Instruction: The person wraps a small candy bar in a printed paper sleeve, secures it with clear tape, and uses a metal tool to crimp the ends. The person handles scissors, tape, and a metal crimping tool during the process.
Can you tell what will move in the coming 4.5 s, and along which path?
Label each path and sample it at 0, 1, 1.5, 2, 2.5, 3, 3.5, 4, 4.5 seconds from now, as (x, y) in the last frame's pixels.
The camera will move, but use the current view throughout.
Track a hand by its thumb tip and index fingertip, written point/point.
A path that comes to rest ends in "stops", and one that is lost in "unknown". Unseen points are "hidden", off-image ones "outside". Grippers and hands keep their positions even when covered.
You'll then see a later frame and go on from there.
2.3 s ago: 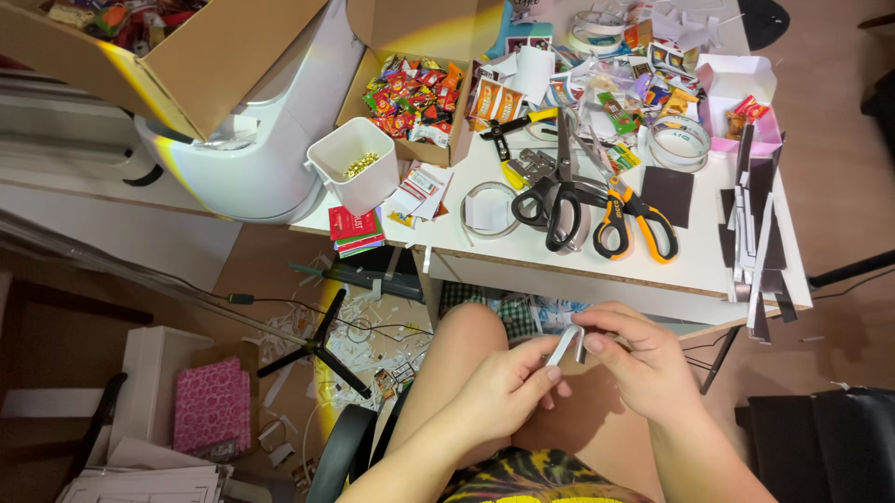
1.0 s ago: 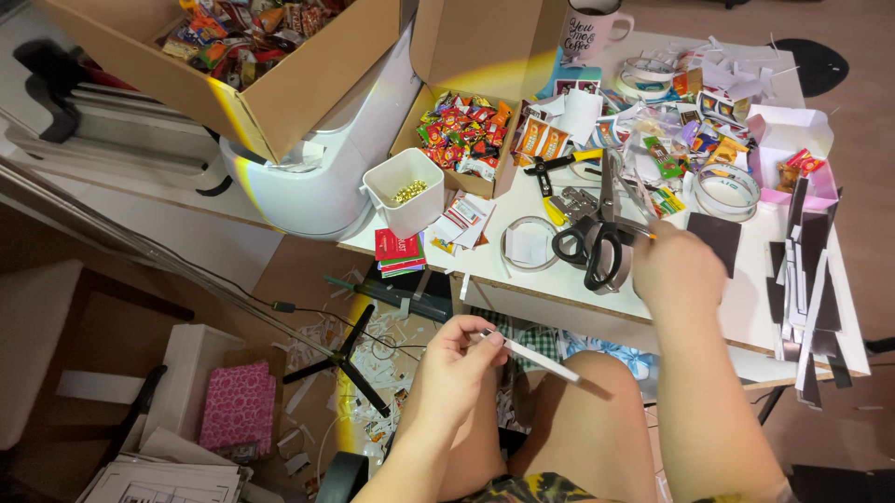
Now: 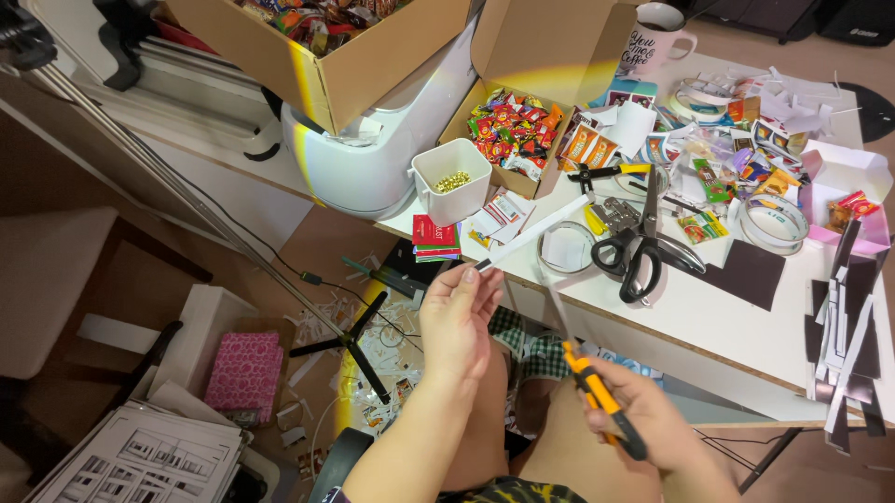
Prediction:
orange and black scissors: (587, 377) (596, 358) (636, 326) (610, 383) (576, 402) (569, 407) (574, 399) (714, 288) (717, 291)
long black strip with white backing: (533, 232) (627, 243) (696, 229) stops
short black strip piece: hidden hidden (630, 229) (533, 272) (503, 292) (496, 283) (502, 290) (540, 327) (549, 331)
left hand: (474, 274)/(472, 268) (556, 257)/(556, 255) (620, 229)/(617, 228) (529, 264)/(528, 244) (499, 294)/(503, 268) (495, 310)/(502, 268) (505, 312)/(515, 276) (547, 340)/(553, 312) (552, 332)/(549, 324)
right hand: (586, 416)/(574, 358) (585, 388)/(583, 343) (618, 352)/(617, 323) (643, 424)/(570, 370) (616, 435)/(546, 396) (606, 432)/(543, 408) (590, 437)/(548, 400) (722, 328)/(731, 297) (619, 339)/(617, 320)

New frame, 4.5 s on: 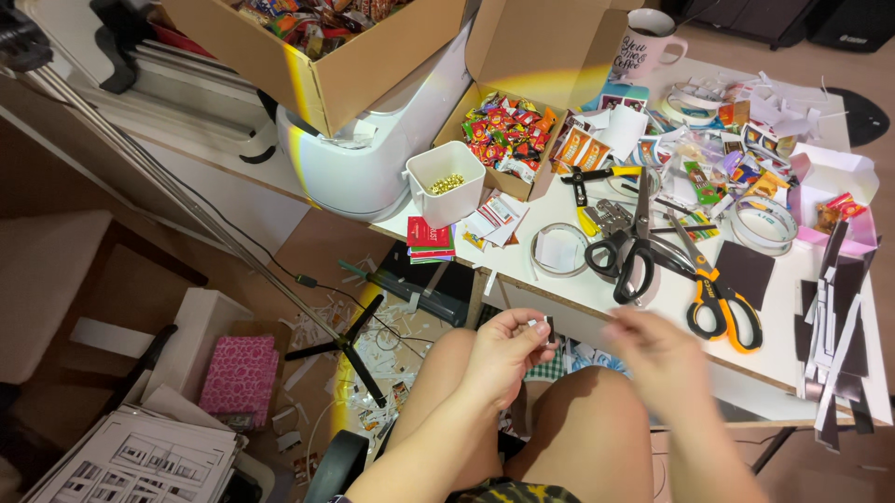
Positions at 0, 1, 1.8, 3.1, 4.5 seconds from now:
short black strip piece: (543, 326) (515, 357) (482, 366) (450, 331) (479, 359)
left hand: (546, 326)/(542, 319) (515, 353)/(511, 354) (477, 364)/(481, 369) (444, 328)/(449, 327) (475, 358)/(482, 365)
right hand: (611, 333)/(609, 315) (521, 371)/(519, 356) (493, 358)/(482, 369) (488, 343)/(487, 338) (495, 348)/(486, 352)

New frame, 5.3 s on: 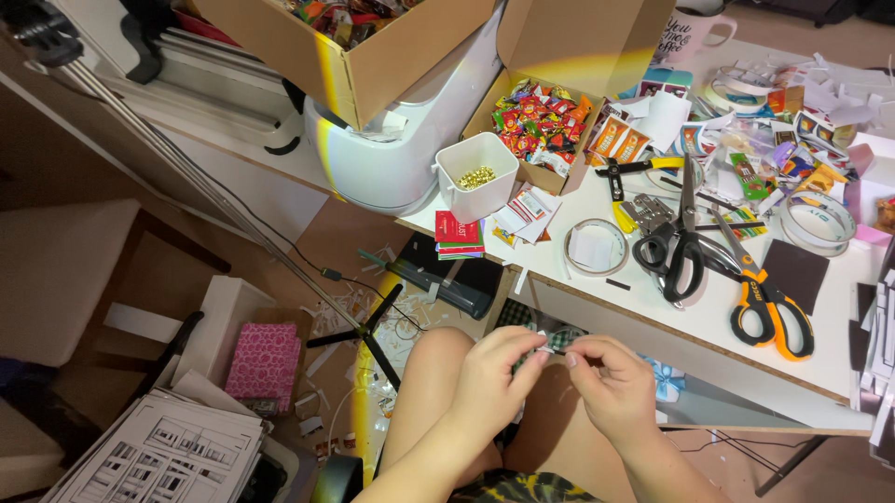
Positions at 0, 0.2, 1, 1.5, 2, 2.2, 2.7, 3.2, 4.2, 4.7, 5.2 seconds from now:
thin roll of white tape: (596, 247) (596, 247) (596, 247) (596, 247) (596, 247) (596, 247) (596, 247) (596, 247) (596, 247) (596, 247) (616, 217)
short black strip piece: (554, 351) (560, 357) (557, 374) (565, 366) (557, 375) (552, 377) (552, 378) (556, 378) (621, 288) (610, 290) (598, 291)
left hand: (543, 352)/(544, 340) (553, 363)/(553, 356) (546, 378)/(547, 382) (532, 369)/(547, 363) (548, 374)/(551, 370) (545, 377)/(546, 376) (541, 382)/(549, 378) (543, 376)/(553, 373) (487, 323)/(494, 313) (434, 327)/(436, 291) (468, 338)/(474, 326)
right hand: (571, 356)/(569, 354) (574, 362)/(570, 362) (570, 372)/(570, 381) (583, 368)/(580, 373) (565, 375)/(565, 385) (563, 377)/(560, 391) (564, 376)/(562, 392) (567, 383)/(566, 385) (631, 300)/(630, 301) (603, 291)/(604, 279) (607, 251)/(605, 241)

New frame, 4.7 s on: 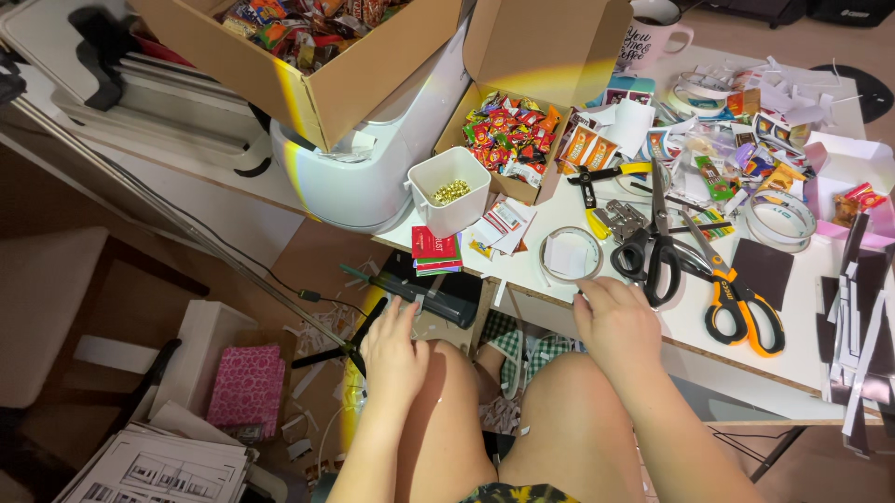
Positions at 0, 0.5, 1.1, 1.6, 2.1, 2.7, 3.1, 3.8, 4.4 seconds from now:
thin roll of white tape: (571, 254) (588, 223) (580, 245) (574, 326) (622, 329) (703, 346) (658, 332) (649, 341) (644, 357)
short black strip piece: (587, 295) (576, 297) (576, 297) (576, 297) (576, 297) (577, 299) (563, 351) (559, 365) (555, 368)
left hand: (416, 342)/(416, 305) (450, 351)/(456, 338) (515, 345)/(521, 336) (550, 361)/(551, 345) (560, 365)/(562, 364) (563, 308)/(565, 309) (555, 355)/(558, 346) (551, 375)/(552, 358) (549, 377)/(549, 361)
right hand: (581, 297)/(581, 284) (582, 257)/(579, 247) (583, 263)/(579, 262) (560, 364)/(556, 356) (583, 361)/(586, 351) (628, 346)/(659, 337) (592, 350)/(619, 329) (575, 364)/(605, 341) (568, 372)/(596, 353)

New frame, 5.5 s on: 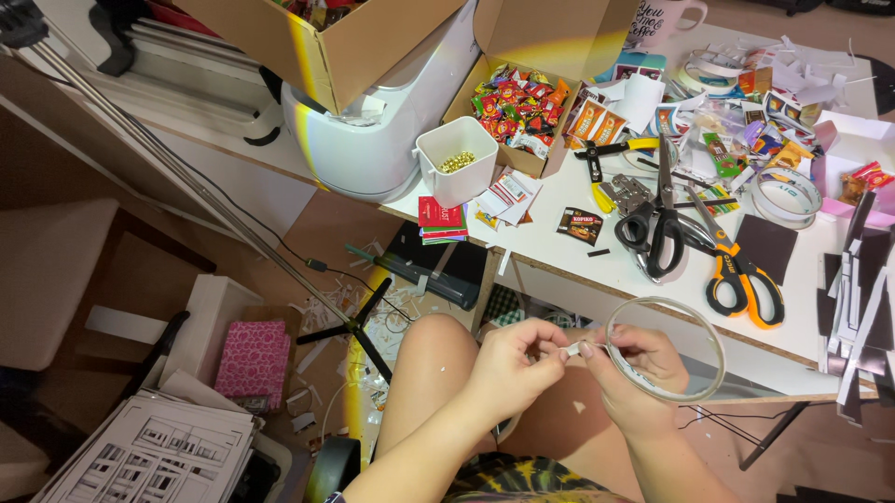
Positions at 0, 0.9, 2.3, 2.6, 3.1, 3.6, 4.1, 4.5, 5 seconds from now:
thin roll of white tape: (666, 349) (657, 318) (707, 297) (698, 299) (697, 299) (703, 303) (626, 296) (589, 285) (559, 299)
short black strip piece: (598, 253) (598, 253) (598, 253) (598, 253) (598, 253) (592, 279) (526, 327) (505, 325) (515, 335)
short black strip piece: (571, 349) (575, 337) hidden hidden hidden (565, 250) stops
left hand: (563, 355)/(565, 348) (564, 335)/(563, 340) (560, 262)/(582, 242) (567, 253)/(577, 233) (582, 258)/(590, 247) (574, 283)/(595, 284) (533, 325)/(530, 321) (494, 337)/(498, 326) (500, 347)/(508, 335)
right hand: (585, 351)/(616, 341) (594, 340)/(616, 335) (657, 316)/(669, 313) (646, 320)/(659, 318) (645, 317)/(657, 316) (652, 320)/(668, 312) (580, 321)/(587, 314) (550, 328)/(560, 320) (529, 333)/(536, 317)

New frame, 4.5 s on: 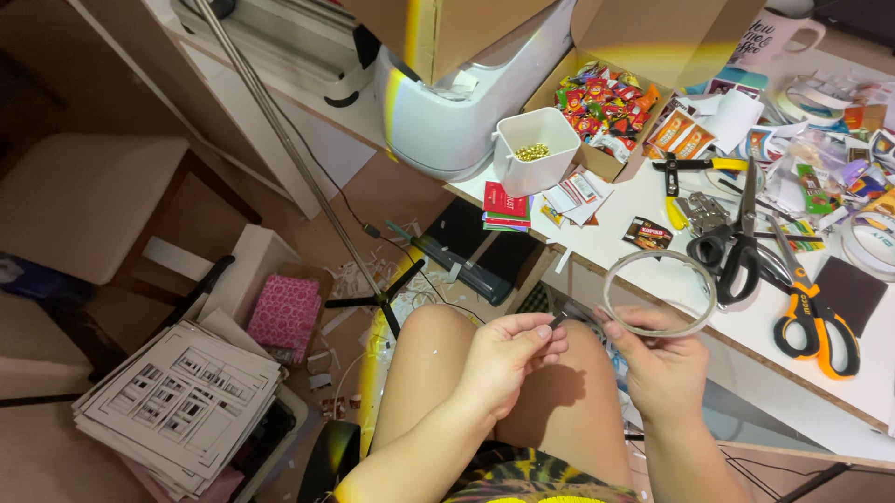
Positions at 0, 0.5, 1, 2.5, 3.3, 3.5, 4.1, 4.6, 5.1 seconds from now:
thin roll of white tape: (660, 293) (621, 303) (616, 302) (648, 325) (640, 333) (641, 333) (643, 336) (653, 338) (646, 332)
short black strip piece: (557, 320) (566, 332) (566, 341) hidden (573, 348) (574, 345) (579, 345) (585, 341) (581, 347)
left hand: (548, 329)/(552, 319) (554, 339)/(562, 329) (557, 346)/(566, 327) (551, 328)/(548, 326) (566, 348)/(576, 338) (568, 348)/(578, 336) (578, 353)/(576, 341) (577, 350)/(574, 343) (563, 335)/(579, 329)
right hand: (610, 330)/(622, 323) (583, 332)/(592, 318) (581, 341)/(590, 332) (615, 343)/(627, 335) (587, 353)/(601, 352) (587, 350)/(601, 351) (588, 353)/(604, 352) (597, 355)/(613, 355) (601, 361)/(618, 352)

